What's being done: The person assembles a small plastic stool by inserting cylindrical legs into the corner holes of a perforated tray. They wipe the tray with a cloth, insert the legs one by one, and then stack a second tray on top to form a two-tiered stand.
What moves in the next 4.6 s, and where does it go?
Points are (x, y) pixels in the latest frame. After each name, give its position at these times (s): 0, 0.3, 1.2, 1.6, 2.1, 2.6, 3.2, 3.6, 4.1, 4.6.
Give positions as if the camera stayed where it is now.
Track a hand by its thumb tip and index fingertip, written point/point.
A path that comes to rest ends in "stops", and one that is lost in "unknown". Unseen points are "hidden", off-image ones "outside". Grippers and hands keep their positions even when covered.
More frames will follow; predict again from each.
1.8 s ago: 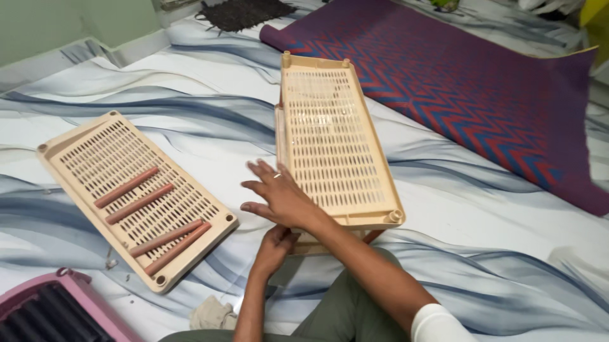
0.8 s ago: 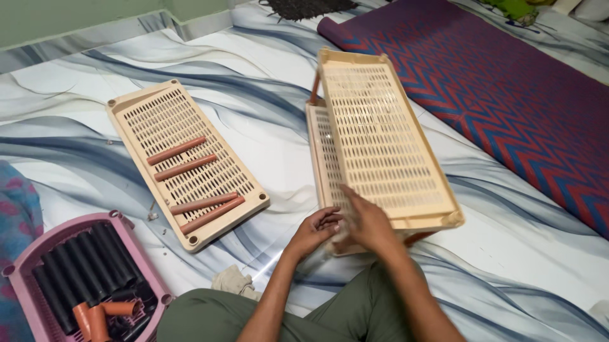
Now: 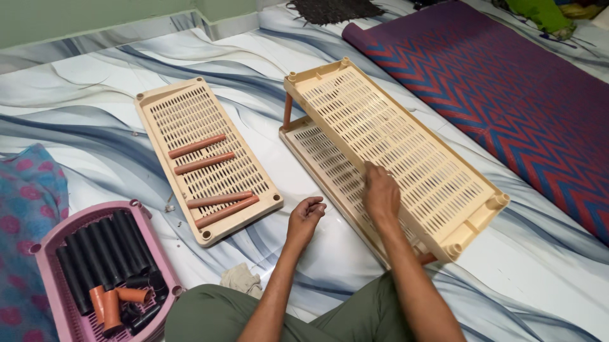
beige two-tier plastic rack: (385, 161) (413, 184) (450, 211) (459, 215) (459, 214) (458, 213) (455, 215) (454, 215) (452, 213) (449, 217)
left hand: (322, 208)/(322, 199) (316, 203)/(313, 192) (329, 226)/(333, 214) (332, 230)/(340, 224) (331, 232)/(335, 228) (332, 230)/(334, 230) (334, 235)/(335, 233) (328, 219)/(336, 217) (332, 225)/(337, 229) (324, 219)/(334, 219)
right hand: (370, 178)/(367, 164) (417, 213)/(417, 201) (462, 246)/(462, 240) (357, 186)/(357, 177) (304, 193)/(305, 184) (301, 191)/(300, 180) (309, 192)/(310, 188) (350, 230)/(355, 217) (347, 240)/(354, 235) (414, 240)/(429, 230)

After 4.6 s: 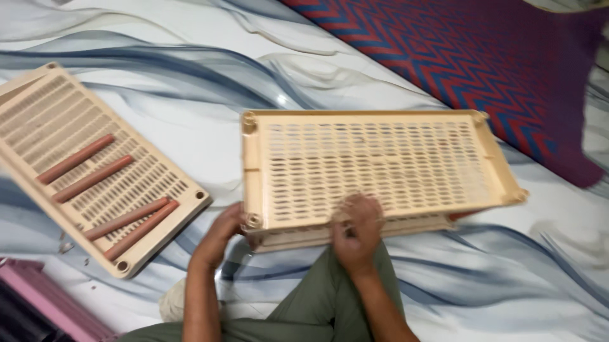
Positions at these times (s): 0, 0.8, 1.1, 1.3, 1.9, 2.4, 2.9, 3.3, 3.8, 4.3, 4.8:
beige two-tier plastic rack: (373, 173) (338, 161) (341, 158) (342, 155) (338, 152) (338, 152) (338, 152) (338, 152) (338, 152) (344, 148) (346, 147)
orange cylindrical leg: (142, 230) (142, 230) (142, 230) (142, 230) (141, 227) (140, 225) (124, 214) (161, 224) (240, 192) (224, 142) (218, 153)
left hand: (242, 217)/(255, 211) (189, 194)/(200, 185) (187, 199)/(198, 189) (181, 199)/(193, 195) (72, 225)/(104, 209) outside outside (105, 203)/(111, 187) (177, 220)/(171, 203) (200, 198)/(194, 178) (200, 201)/(198, 186)
right hand: (338, 219)/(350, 207) (420, 194)/(409, 194) (420, 189)/(409, 184) (417, 196)/(401, 197) (92, 267)/(75, 237) (132, 233)/(125, 225) (112, 230)/(110, 217) (144, 227)/(134, 224) (253, 202)/(249, 187) (212, 145)/(213, 112) (202, 157)/(197, 128)

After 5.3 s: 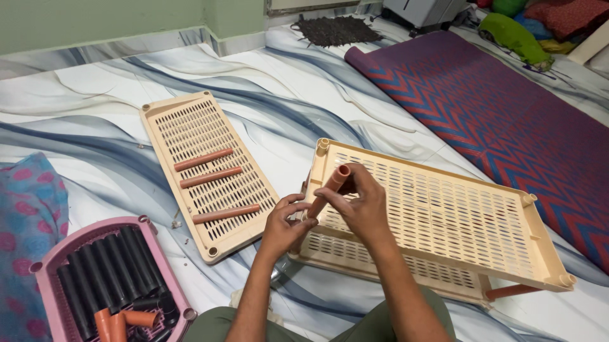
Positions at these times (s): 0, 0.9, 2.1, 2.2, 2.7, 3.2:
orange cylindrical leg: (328, 191) (312, 198) (316, 195) (320, 192) (320, 193) (318, 198)
left hand: (314, 223)/(311, 207) (311, 222)/(308, 208) (316, 236)/(306, 209) stops
right hand: (318, 190)/(335, 175) (306, 201)/(317, 185) (303, 188)/(290, 179) (307, 177)/(297, 179) (305, 167)/(299, 169) (305, 185)/(294, 188)

